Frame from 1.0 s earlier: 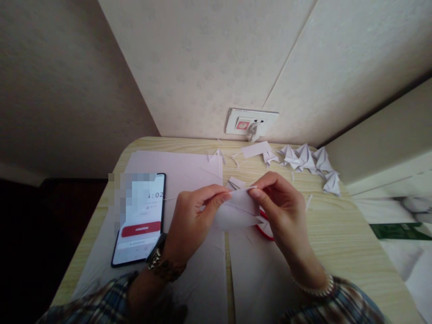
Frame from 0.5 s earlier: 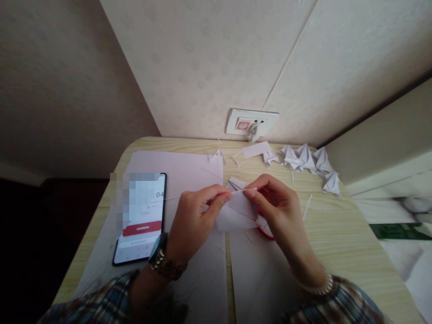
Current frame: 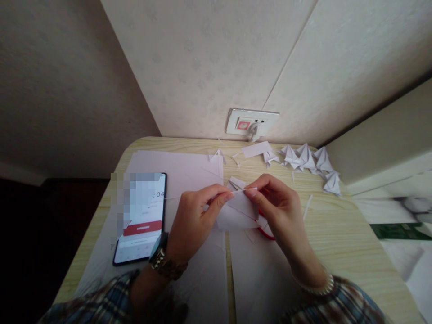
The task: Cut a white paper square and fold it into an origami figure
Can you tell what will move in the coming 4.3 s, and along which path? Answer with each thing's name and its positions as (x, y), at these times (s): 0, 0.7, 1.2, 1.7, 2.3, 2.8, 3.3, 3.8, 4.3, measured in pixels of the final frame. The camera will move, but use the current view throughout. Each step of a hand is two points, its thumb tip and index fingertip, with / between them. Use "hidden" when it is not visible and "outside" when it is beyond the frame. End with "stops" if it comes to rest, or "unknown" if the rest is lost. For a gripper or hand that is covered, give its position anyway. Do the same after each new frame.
white folded origami paper: (238, 212) (238, 211) (237, 211) (238, 215) (238, 219) (238, 220) (238, 216) (305, 299) hidden
left hand: (231, 192)/(234, 204) (231, 192)/(235, 204) (231, 193)/(234, 204) (233, 194)/(237, 203) (232, 198)/(236, 209) (232, 198)/(235, 208) (239, 195)/(240, 201) unknown
right hand: (244, 189)/(248, 197) (244, 188)/(248, 196) (244, 188)/(249, 197) (245, 188)/(250, 198) (239, 193)/(242, 202) (237, 193)/(238, 199) (240, 190)/(243, 197) unknown

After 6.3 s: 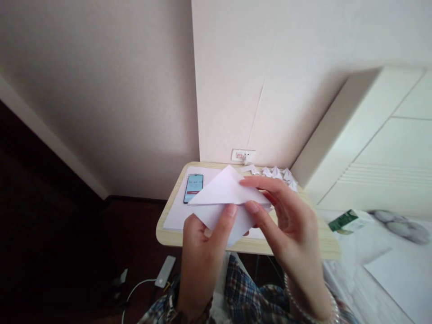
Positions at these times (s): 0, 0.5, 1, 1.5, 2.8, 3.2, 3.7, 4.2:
white folded origami paper: (228, 202) (237, 190) (211, 199) (216, 192) (231, 197) (228, 199) (221, 196) (230, 206)
left hand: (241, 205)/(237, 201) (247, 186)/(248, 193) (220, 196)/(222, 198) (221, 191)/(222, 194) (240, 197)/(240, 199) (230, 194)/(233, 190) (223, 192)/(227, 188) (233, 197)/(235, 196)
right hand: (245, 202)/(242, 188) (250, 186)/(246, 175) (227, 197)/(221, 186) (230, 191)/(226, 182) (244, 197)/(240, 188) (240, 202)/(244, 181) (241, 206)/(239, 194) (252, 211)/(248, 206)

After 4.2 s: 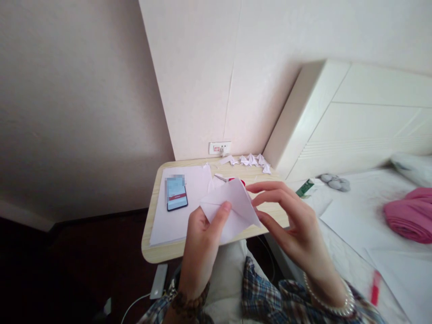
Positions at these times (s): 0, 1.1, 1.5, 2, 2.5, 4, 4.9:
white folded origami paper: (229, 210) (227, 215) (234, 215) (233, 217) (233, 216) (231, 224) (231, 228)
left hand: (230, 199)/(230, 196) (226, 209)/(230, 212) (229, 212)/(229, 219) (226, 215)/(225, 223) (234, 213)/(228, 214) (223, 210)/(226, 212) (222, 213)/(220, 210)
right hand: (254, 209)/(250, 207) (235, 201)/(243, 208) (239, 197)/(246, 205) (237, 198)/(244, 207) (237, 199)/(242, 197) (228, 210)/(232, 216) (226, 212)/(230, 219)

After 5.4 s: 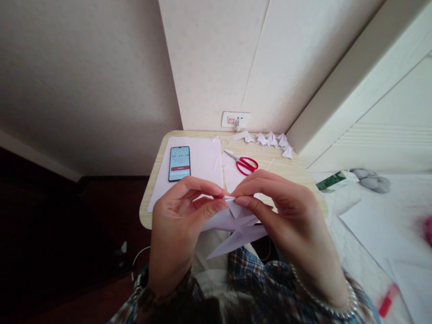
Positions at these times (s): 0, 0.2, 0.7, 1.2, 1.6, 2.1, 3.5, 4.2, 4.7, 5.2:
white folded origami paper: (234, 223) (235, 223) (233, 226) (235, 227) (234, 222) (236, 211) (243, 215) (236, 163) (238, 171) (243, 178)
left hand: (228, 197)/(220, 195) (227, 197)/(218, 196) (226, 195)/(211, 196) (228, 197)/(214, 199) (227, 189)/(212, 192) (223, 186)/(212, 181) (225, 196)/(228, 200) (223, 180)/(216, 167) (241, 187)/(243, 178) (245, 183)/(242, 179)
right hand: (233, 196)/(232, 208) (233, 195)/(231, 208) (225, 197)/(230, 206) (227, 197)/(233, 209) (231, 191)/(231, 203) (240, 187)/(244, 200) (236, 205)/(242, 210) (273, 183)/(294, 158) (252, 182)/(247, 172) (248, 185)/(251, 187)

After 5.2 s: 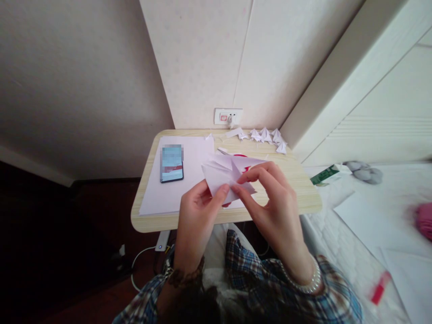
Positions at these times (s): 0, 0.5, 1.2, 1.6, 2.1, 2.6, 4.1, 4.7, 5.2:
white folded origami paper: (231, 176) (227, 168) (233, 173) (233, 171) (234, 170) (242, 171) (259, 179) (255, 179) (258, 191)
left hand: (232, 181)/(231, 178) (226, 178)/(224, 174) (239, 183)/(234, 179) (236, 179)/(236, 176) (239, 178)/(240, 176) (239, 177)/(245, 189) (261, 191)/(261, 194) (268, 195)/(262, 188) (245, 210)/(251, 214)
right hand: (237, 183)/(240, 185) (240, 185)/(244, 178) (254, 186)/(244, 178) (246, 197)/(234, 188) (251, 205)/(232, 196) (261, 211)/(239, 202) (263, 190)/(269, 184) (262, 190)/(272, 187) (262, 195)/(263, 167)

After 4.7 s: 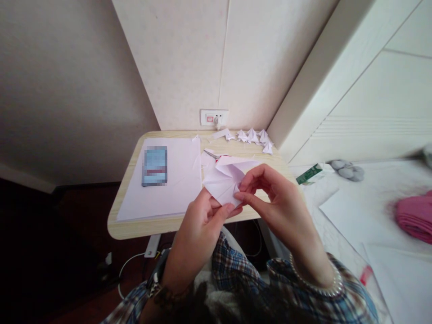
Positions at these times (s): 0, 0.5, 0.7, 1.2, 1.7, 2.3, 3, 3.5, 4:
white folded origami paper: (228, 180) (231, 193) (240, 204) (232, 190) (195, 96) (184, 96) (185, 101) stops
left hand: (240, 197)/(236, 189) (221, 212)/(226, 216) (219, 210)/(224, 215) (218, 167)/(216, 168) (189, 76)/(200, 72) (177, 75)/(190, 80) (180, 79)/(188, 81) (181, 85)/(187, 83) (184, 85)/(191, 84)
right hand: (235, 191)/(243, 188) (234, 197)/(232, 168) (231, 201)/(232, 172) (231, 170)/(233, 166) (200, 73)/(201, 74) (189, 80)/(189, 78) (191, 83)/(191, 79) (189, 85)/(192, 82) (189, 79)/(192, 83)

